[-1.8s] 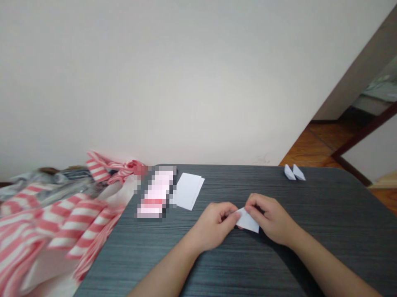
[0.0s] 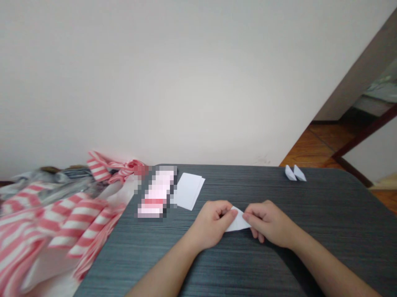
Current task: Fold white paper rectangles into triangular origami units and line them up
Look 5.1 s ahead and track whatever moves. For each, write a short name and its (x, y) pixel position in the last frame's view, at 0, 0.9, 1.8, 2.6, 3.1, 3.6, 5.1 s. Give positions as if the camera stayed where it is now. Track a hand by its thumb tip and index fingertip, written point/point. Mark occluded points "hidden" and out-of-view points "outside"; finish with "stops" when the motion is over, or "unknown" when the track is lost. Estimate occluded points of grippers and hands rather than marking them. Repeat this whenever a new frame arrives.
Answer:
folded white paper: (238, 221) (237, 216) (239, 213) (239, 215) (239, 213) (239, 211) (244, 209)
left hand: (237, 210)/(231, 225) (239, 210)/(235, 221) (241, 217)/(237, 224) (238, 217)/(241, 226) (239, 218)/(241, 230) (238, 212)/(239, 224) (238, 209)/(236, 220)
right hand: (243, 216)/(249, 230) (244, 224)/(243, 219) (245, 212)/(246, 217) (242, 215)/(245, 226) (241, 218)/(243, 226) (244, 214)/(247, 225) (243, 212)/(248, 223)

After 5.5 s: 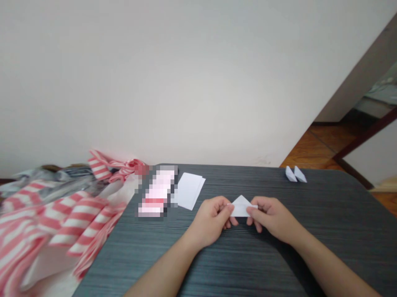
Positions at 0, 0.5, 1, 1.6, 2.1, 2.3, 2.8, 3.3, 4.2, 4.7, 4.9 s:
folded white paper: (241, 207) (240, 204) (237, 204) (233, 200) (234, 195) (232, 196) (235, 209) (234, 207) stops
left hand: (235, 206)/(234, 216) (233, 201)/(230, 209) (229, 202)/(228, 211) (226, 197)/(225, 205) (236, 205)/(240, 201) (237, 205)/(236, 209) (233, 207)/(233, 219) (231, 203)/(235, 207) (238, 211)/(238, 210) (234, 208)/(237, 213) (233, 207)/(236, 213)
right hand: (246, 209)/(250, 221) (247, 206)/(250, 219) (248, 208)/(251, 218) (241, 201)/(241, 210) (240, 210)/(236, 209) (236, 216)/(231, 213) (242, 208)/(239, 198) (240, 221)/(236, 211) (244, 207)/(244, 212) (243, 209)/(241, 205) (240, 212)/(239, 205)

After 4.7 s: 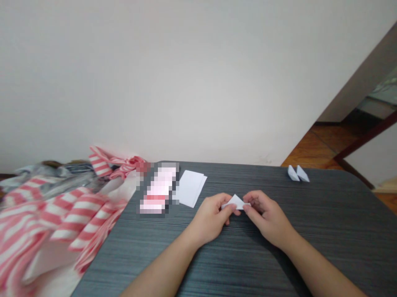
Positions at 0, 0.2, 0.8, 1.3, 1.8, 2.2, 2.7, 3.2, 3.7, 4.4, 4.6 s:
left hand: (236, 206)/(238, 211) (235, 205)/(237, 211) (235, 206)/(237, 212) (236, 210)/(240, 215) (236, 209)/(238, 221) (236, 209)/(237, 220) (236, 208)/(237, 218) (235, 208)/(237, 218) (238, 209)/(239, 217) (236, 203)/(236, 212) (235, 203)/(235, 212)
right hand: (245, 207)/(243, 203) (242, 210)/(241, 203) (242, 210)/(244, 217) (243, 212)/(244, 220) (242, 211)/(245, 220) (242, 209)/(247, 218) (243, 209)/(247, 216) (244, 207)/(247, 216) (244, 210)/(246, 219) (247, 206)/(249, 215) (246, 206)/(249, 214)

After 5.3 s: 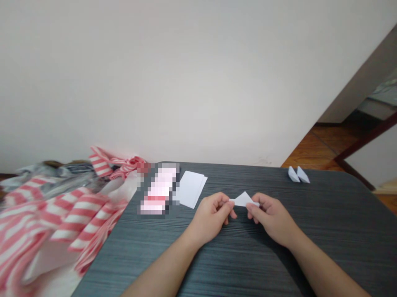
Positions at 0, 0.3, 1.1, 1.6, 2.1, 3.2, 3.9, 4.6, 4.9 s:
folded white paper: (244, 200) (244, 200) (234, 201) (234, 202) (234, 206) (236, 205) (231, 201) (236, 204) (235, 205)
right hand: (247, 206)/(251, 214) (246, 206)/(250, 215) (244, 209)/(247, 217) (244, 209)/(249, 218) (246, 205)/(246, 213) (247, 202)/(248, 210) (247, 211)/(237, 203) (244, 208)/(243, 212) (245, 206)/(243, 213)

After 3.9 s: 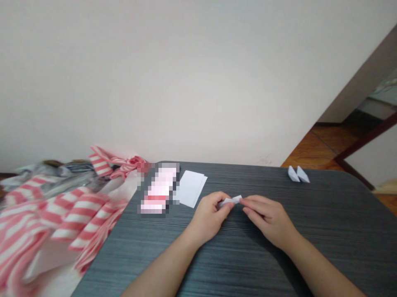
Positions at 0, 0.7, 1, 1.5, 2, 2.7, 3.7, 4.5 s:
left hand: (234, 203)/(233, 208) (235, 206)/(237, 213) (236, 207)/(238, 214) (237, 211)/(240, 211) (236, 208)/(240, 212) (237, 207)/(237, 211) (237, 209)/(237, 209) (238, 208)/(241, 211)
right hand: (247, 210)/(237, 203) (244, 208)/(243, 212) (244, 206)/(242, 212) (243, 207)/(240, 213) (243, 208)/(241, 213) (245, 206)/(245, 214) (244, 209)/(243, 215) (243, 210)/(243, 219)

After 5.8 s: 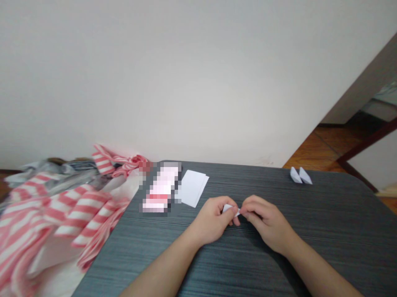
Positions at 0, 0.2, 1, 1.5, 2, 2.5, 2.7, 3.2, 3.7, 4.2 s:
right hand: (244, 211)/(241, 221) (244, 213)/(239, 221) (242, 213)/(242, 225) (243, 212)/(243, 222) (243, 212)/(243, 222) (246, 211)/(246, 220) (249, 208)/(250, 216) (247, 207)/(247, 217) stops

